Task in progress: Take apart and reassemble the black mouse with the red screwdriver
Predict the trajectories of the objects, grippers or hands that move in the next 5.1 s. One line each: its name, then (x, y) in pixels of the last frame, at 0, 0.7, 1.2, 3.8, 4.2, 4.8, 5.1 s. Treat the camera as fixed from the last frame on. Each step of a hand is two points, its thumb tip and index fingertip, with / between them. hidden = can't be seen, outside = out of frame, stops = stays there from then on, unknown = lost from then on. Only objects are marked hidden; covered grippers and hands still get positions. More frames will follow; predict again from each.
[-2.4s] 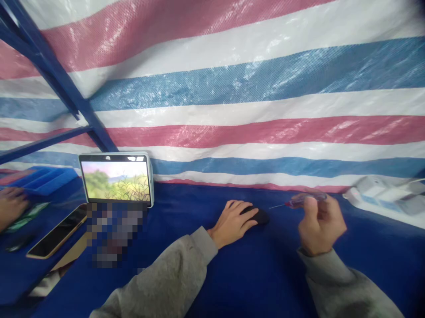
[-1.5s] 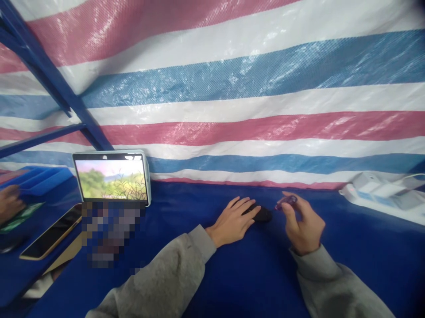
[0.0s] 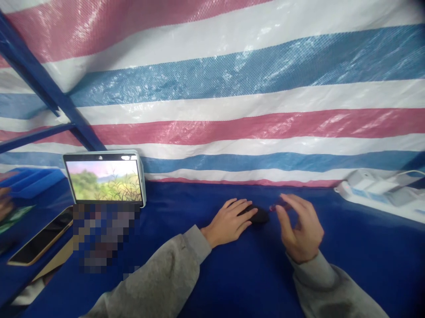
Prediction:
right hand: (280, 207)/(281, 195) (284, 210)/(284, 199) (285, 207)/(291, 196) unknown

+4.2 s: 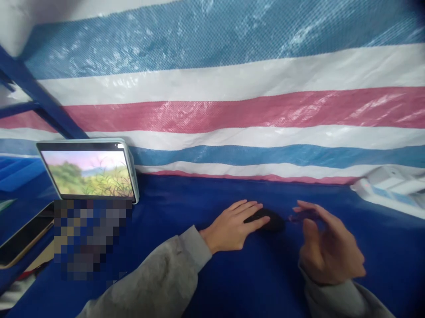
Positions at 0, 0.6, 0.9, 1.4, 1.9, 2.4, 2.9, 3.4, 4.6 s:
black computer mouse: (266, 220) (264, 218) (264, 219) (268, 219) (266, 219) (267, 219) (268, 221) (275, 224) (273, 221)
red screwdriver: (295, 217) (305, 219) (305, 220) (306, 218) (305, 218) (305, 218) (310, 219) (317, 224) (311, 219)
left hand: (251, 228)/(269, 220) (253, 229)/(268, 219) (252, 227)/(268, 219) (255, 229)/(270, 221) (255, 229)/(269, 221) (255, 228)/(270, 221) (259, 232)/(272, 222) (260, 233)/(278, 225) (259, 233)/(275, 222)
right hand: (300, 219)/(308, 209) (306, 213)/(307, 201) (305, 213)/(309, 200) (306, 212)/(312, 200) (304, 214)/(314, 200) (303, 212)/(312, 204) (311, 215)/(315, 203) (314, 215)/(324, 202) (306, 211)/(323, 192)

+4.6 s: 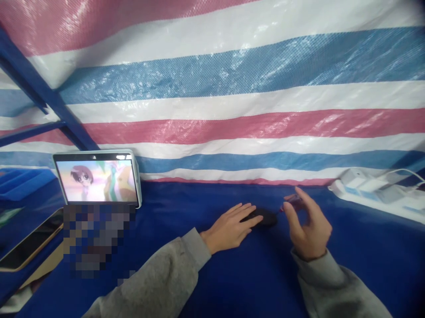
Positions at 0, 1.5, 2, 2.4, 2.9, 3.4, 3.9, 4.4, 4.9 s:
black computer mouse: (261, 217) (245, 210) stops
red screwdriver: (284, 208) (266, 233) stops
left hand: (250, 229)/(263, 218) (246, 216)/(244, 202) (238, 211)/(243, 203) (235, 209)/(241, 207) stops
right hand: (285, 205)/(295, 188) (263, 210)/(265, 204) (253, 219)/(252, 207) stops

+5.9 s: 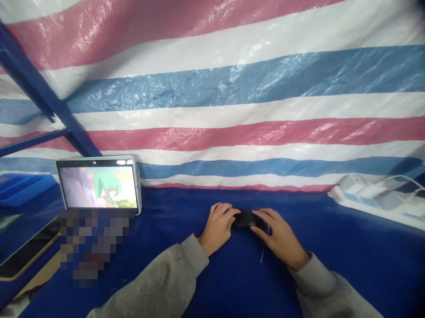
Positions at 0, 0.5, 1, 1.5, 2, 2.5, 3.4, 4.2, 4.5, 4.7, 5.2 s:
red screwdriver: (266, 241) (266, 241) (266, 241) (266, 241) (276, 206) (268, 211) (273, 212) (273, 211) stops
left hand: (233, 217)/(241, 214) (242, 228)/(243, 213) (239, 215)/(240, 208) (246, 230)/(250, 215) (247, 230)/(251, 216) (247, 233)/(253, 218) (249, 234)/(255, 221) (249, 233)/(254, 221) (249, 233)/(254, 220) (249, 233)/(254, 221) (244, 231)/(255, 220)
right hand: (254, 225)/(252, 213) (253, 225)/(252, 212) (257, 222)/(255, 207) (267, 218)/(269, 214) (281, 199)/(289, 185) (271, 210)/(273, 195) (274, 211)/(281, 196) (273, 212)/(280, 196) (275, 209)/(282, 196) (279, 209)/(284, 192) (279, 209)/(289, 194)

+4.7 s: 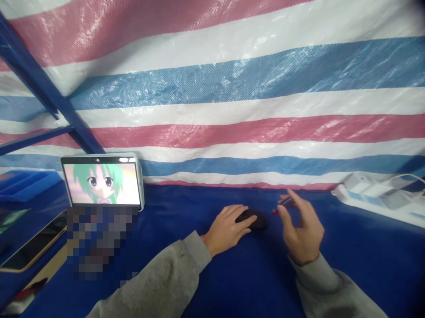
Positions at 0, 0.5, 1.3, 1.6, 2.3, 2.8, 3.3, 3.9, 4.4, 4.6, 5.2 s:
right hand: (282, 206)/(288, 190) (282, 207)/(292, 192) (286, 207)/(298, 191) (288, 207)/(295, 191) (286, 207)/(291, 193) (287, 206)/(292, 192) (287, 208)/(294, 189) (285, 208)/(294, 192) (286, 208)/(291, 192) stops

